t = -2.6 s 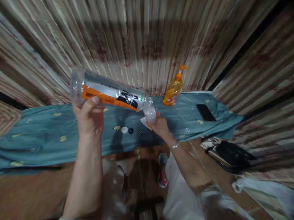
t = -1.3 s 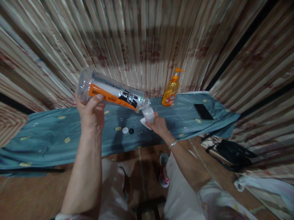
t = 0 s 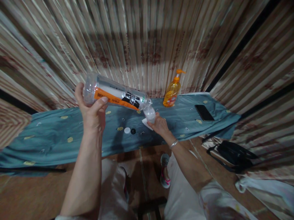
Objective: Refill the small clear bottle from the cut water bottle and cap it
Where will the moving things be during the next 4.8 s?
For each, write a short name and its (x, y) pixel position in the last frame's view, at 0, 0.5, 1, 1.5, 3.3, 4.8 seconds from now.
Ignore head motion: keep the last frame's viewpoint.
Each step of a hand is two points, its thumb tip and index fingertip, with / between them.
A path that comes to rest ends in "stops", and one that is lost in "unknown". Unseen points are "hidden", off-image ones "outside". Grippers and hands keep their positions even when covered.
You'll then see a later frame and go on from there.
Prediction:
large clear bottle with orange label: (118, 95) (119, 112) (126, 119) (112, 120) (106, 122) (105, 119)
black nozzle cap: (133, 131) (133, 131) (133, 131) (133, 131) (133, 131) (140, 115)
left hand: (109, 101)/(85, 85) (108, 121)/(102, 117) (113, 130)/(114, 126) (100, 132)/(104, 129) (115, 135)/(102, 132) (144, 119)/(139, 115)
right hand: (148, 122)/(154, 116) (149, 122)/(154, 116) (148, 122)/(154, 116) (149, 122)/(155, 117) (148, 115)/(153, 113) (146, 121)/(153, 111)

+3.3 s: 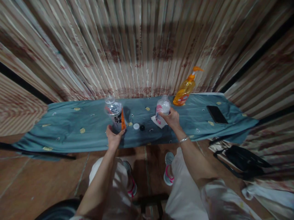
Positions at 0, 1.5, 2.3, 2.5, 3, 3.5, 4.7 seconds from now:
black nozzle cap: (142, 128) (152, 112) (163, 101) stops
left hand: (124, 130)/(112, 125) (155, 116)/(151, 112) (162, 105)/(162, 99) (163, 105)/(162, 98) (164, 122)/(151, 106) (167, 123)/(157, 107) (166, 121)/(159, 110)
right hand: (159, 112)/(164, 111) (156, 118)/(163, 109) (157, 117)/(162, 110) (157, 118)/(162, 111) (158, 118)/(162, 110) (165, 112)/(166, 98) (163, 105)/(164, 100)

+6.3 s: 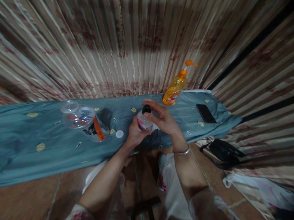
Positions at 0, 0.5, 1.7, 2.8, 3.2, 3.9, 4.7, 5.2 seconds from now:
small clear bottle with pink label: (144, 120) (145, 121) (140, 120) (145, 120) (143, 120) (147, 119) (139, 117) (130, 121)
black nozzle cap: (147, 109) (147, 109) (136, 107) (147, 108) (146, 107) (148, 106) (133, 99) (115, 95)
white tissue: (155, 127) (155, 127) (153, 114) (154, 119) (152, 112) (155, 118) (149, 122) (143, 137)
left hand: (151, 130)/(143, 116) (151, 130)/(143, 116) (147, 128)/(138, 118) (146, 129)/(142, 115) (146, 128)/(141, 117) (145, 127)/(142, 117) (143, 118)/(137, 114) (127, 113)/(124, 111)
right hand: (142, 114)/(142, 105) (142, 114)/(144, 106) (150, 115)/(151, 114) (156, 119)/(152, 112) (151, 119)/(153, 106) (152, 125)/(156, 113) (148, 124)/(148, 117) (142, 126)/(137, 126)

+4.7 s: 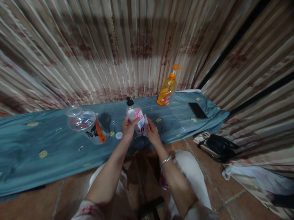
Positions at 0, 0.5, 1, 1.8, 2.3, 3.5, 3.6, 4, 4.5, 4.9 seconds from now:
small clear bottle with pink label: (136, 118) (126, 122) (133, 120) (153, 108) (174, 96) (172, 99) (172, 99) (173, 101) (165, 104) (165, 104)
black nozzle cap: (130, 101) (112, 99) (128, 100) (140, 90) (171, 85) (174, 89) stops
white tissue: (146, 122) (142, 137) (142, 112) (143, 117) (143, 120) (143, 120) (143, 120) (150, 121) (148, 124) (148, 124)
left hand: (140, 118)/(134, 115) (125, 114)/(123, 113) (136, 118)/(131, 116) (147, 108)/(141, 106) (172, 101)/(166, 95) (167, 110)/(160, 101) (166, 111)/(159, 102) (151, 129)/(146, 118) (113, 142)/(104, 132) (103, 130)/(62, 126)
right hand: (145, 123)/(145, 118) (140, 126)/(135, 127) (141, 116)/(138, 111) (144, 126)/(152, 107) (161, 109)/(171, 99) (162, 109)/(174, 101) (162, 109)/(174, 102) (166, 111)/(175, 104) (122, 140)/(120, 129) (120, 140)/(118, 138)

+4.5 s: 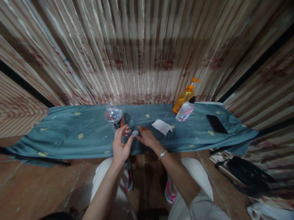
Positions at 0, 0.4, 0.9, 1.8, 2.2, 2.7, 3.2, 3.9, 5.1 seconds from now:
large clear bottle with orange label: (116, 119) (116, 119) (124, 119) (131, 121) (129, 121) (131, 121) (130, 120) (135, 121) hidden
white screw cap: (135, 133) (134, 134) (126, 105) (136, 112) (135, 112) (137, 113) (136, 108) (137, 106) hidden
white tissue: (162, 127) (162, 127) (162, 127) (162, 127) (162, 127) (162, 127) (162, 127) (149, 126) (128, 116)
left hand: (132, 135)/(127, 126) (125, 125)/(99, 116) (129, 125)/(115, 114) (135, 127)/(124, 114) (133, 127)/(123, 115) (133, 127)/(124, 115) (135, 126)/(123, 114) (140, 128)/(132, 119) unknown
right hand: (137, 136)/(136, 127) (135, 137)/(134, 135) (125, 111)/(122, 103) (132, 115)/(134, 105) (131, 118)/(132, 108) (132, 113)/(140, 111) (144, 109)/(145, 108) (153, 121)/(150, 120) (133, 128)/(126, 117)

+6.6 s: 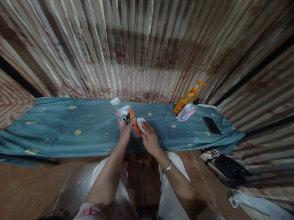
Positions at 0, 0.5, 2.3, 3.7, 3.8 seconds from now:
large clear bottle with orange label: (127, 116) (137, 122) (136, 122) (117, 114) (116, 113)
white screw cap: (115, 101) (135, 99) (127, 100) (109, 98) (108, 98)
white tissue: (142, 125) (147, 124) (149, 128) (170, 119) (153, 119)
left hand: (134, 118)/(126, 115) (138, 123)/(136, 120) (137, 120)/(134, 119) unknown
right hand: (143, 133)/(140, 122) (146, 131)/(145, 120) (149, 129)/(146, 124) (167, 122)/(164, 120) (153, 126)/(149, 123)

